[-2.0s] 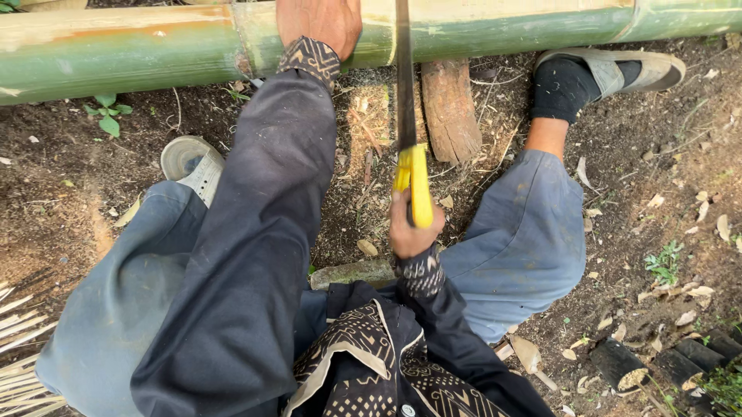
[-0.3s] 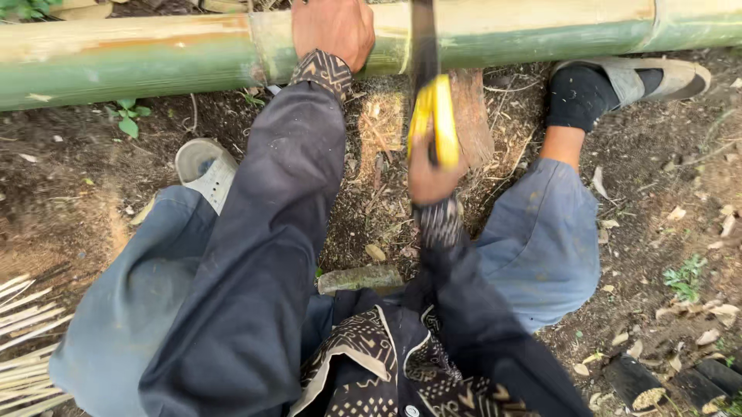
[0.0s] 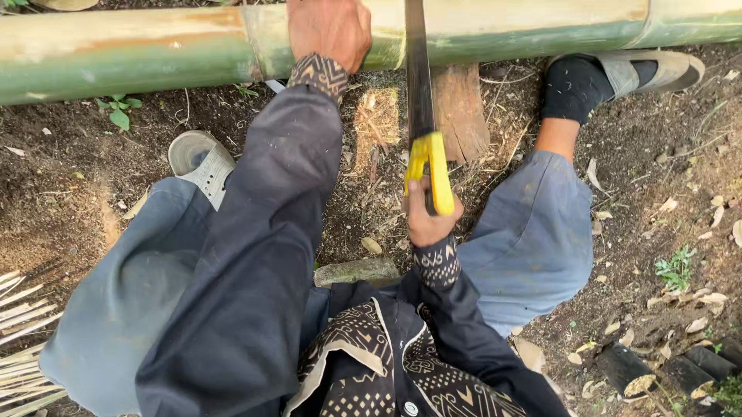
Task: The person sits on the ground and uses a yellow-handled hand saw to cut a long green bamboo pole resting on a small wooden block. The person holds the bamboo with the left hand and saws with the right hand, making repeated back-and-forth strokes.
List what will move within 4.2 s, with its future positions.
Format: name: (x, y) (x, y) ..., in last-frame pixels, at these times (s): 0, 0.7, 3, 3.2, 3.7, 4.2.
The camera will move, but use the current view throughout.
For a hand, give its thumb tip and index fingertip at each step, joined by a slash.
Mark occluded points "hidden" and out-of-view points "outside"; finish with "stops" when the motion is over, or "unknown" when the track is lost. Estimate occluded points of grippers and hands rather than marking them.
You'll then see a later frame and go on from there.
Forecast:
yellow-handled hand saw: (423, 127) (423, 36) (421, 88) (420, 79) (436, 76) (428, 104)
right hand: (412, 185)/(417, 186) (409, 112)/(411, 114) (413, 146)/(422, 136) (410, 138)/(413, 133) (433, 137)/(439, 126) (422, 162)/(427, 156)

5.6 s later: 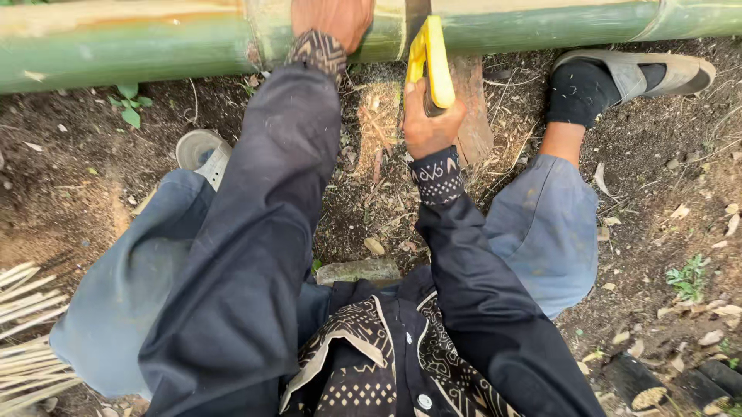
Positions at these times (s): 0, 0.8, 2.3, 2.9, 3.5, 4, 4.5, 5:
yellow-handled hand saw: (422, 25) (418, 153) (425, 110) (422, 108) (418, 120) (421, 98) (432, 135) (424, 122)
left hand: outside/(350, 12) (348, 1)/(330, 4) outside outside outside outside outside/(341, 3) outside
right hand: (412, 88)/(415, 89) (409, 199)/(413, 197) (411, 168)/(416, 168) (408, 166)/(413, 168) (404, 183)/(408, 188) (409, 156)/(413, 152) (417, 195)/(417, 196) (411, 194)/(413, 197)

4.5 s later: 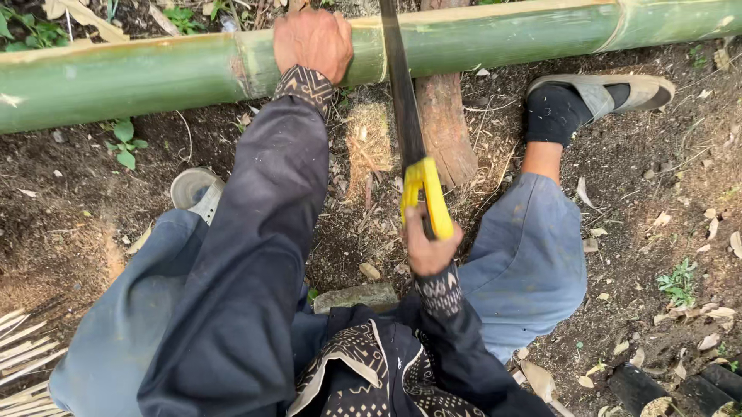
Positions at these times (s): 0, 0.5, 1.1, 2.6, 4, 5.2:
yellow-handled hand saw: (415, 155) (407, 144) (407, 155) (411, 103) (396, 181) (404, 114)
long green bamboo pole: (370, 50) (369, 47) (369, 47) (377, 70) (367, 163) (359, 61)
left hand: (338, 10)/(324, 40) (333, 14)/(322, 34) (336, 9)/(324, 40) (346, 44)/(333, 62) (352, 153)/(336, 146) (330, 39)/(317, 45)
right hand: (405, 213)/(405, 213) (399, 212)/(401, 215) (402, 199)/(405, 198) (408, 162)/(411, 159) (398, 229)/(401, 236) (396, 178)/(401, 178)

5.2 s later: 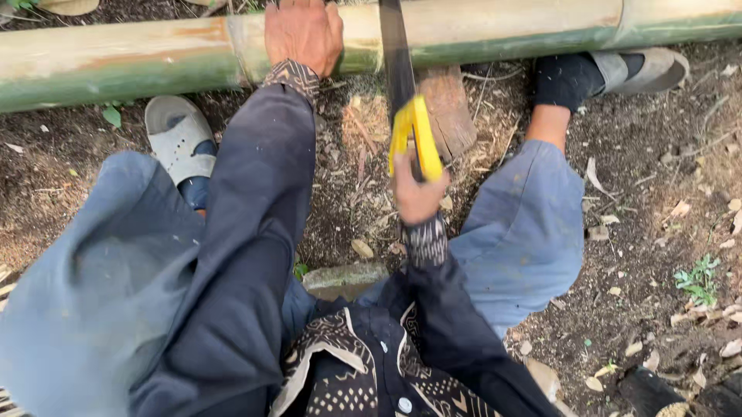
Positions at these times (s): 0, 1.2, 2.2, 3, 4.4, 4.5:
yellow-handled hand saw: (406, 97) (423, 127) (414, 71) (417, 159) (418, 153) (418, 152)
long green bamboo pole: (363, 38) (382, 36) hidden (377, 30) (377, 38) (379, 39)
left hand: (332, 13)/(319, 20) (351, 6)/(333, 2) unknown
right hand: (394, 163)/(400, 164) (415, 172)/(420, 172) (403, 138)/(408, 139) (407, 204)/(411, 205) stops

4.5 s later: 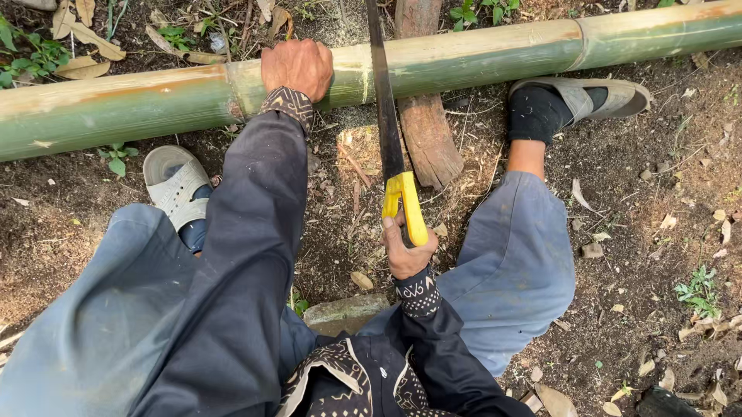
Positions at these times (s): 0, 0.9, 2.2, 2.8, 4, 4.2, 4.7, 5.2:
yellow-handled hand saw: (394, 168) (391, 183) (398, 146) (394, 101) (384, 40) (395, 86) (388, 72) (390, 106)
left hand: (320, 46)/(309, 71) (321, 47)/(313, 68) (328, 49)/(315, 70) (326, 56)/(315, 68) (335, 62)/(321, 69) (333, 50)/(321, 67) (331, 44)/(322, 63) (333, 54)/(315, 53)
right hand: (388, 221)/(392, 222) (385, 232)/(389, 233) (396, 200)/(401, 198) (396, 161)/(399, 163) (389, 104)/(392, 104) (393, 143)/(396, 143) (386, 131)/(390, 130) (384, 160)/(388, 161)

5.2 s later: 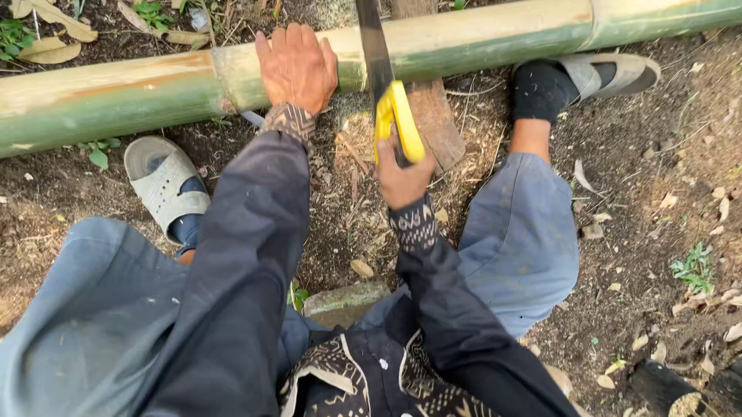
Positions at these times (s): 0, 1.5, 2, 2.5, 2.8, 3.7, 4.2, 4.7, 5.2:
yellow-handled hand saw: (387, 86) (393, 152) (393, 160) (393, 146) (389, 38) (394, 157) (401, 135) (392, 112) (380, 18)
long green bamboo pole: (351, 59) (353, 41) (357, 50) (353, 49) (355, 43) (351, 48) (358, 50) (354, 46) (357, 41)
left hand: (324, 25)/(304, 24) (328, 11)/(318, 32) (327, 3)/(314, 27) (324, 10)/(315, 27) (324, 16)/(308, 29) (326, 12)/(313, 34) (333, 25)/(319, 42) (328, 14)/(314, 31) (328, 14)/(314, 27)
right hand: (381, 146)/(385, 146) (391, 205)/(394, 207) (383, 208)/(388, 207) (385, 200)/(388, 202) (381, 96)/(388, 98) (390, 200)/(398, 196) (399, 188)/(403, 190) (389, 166)/(394, 167) (379, 88)/(384, 85)

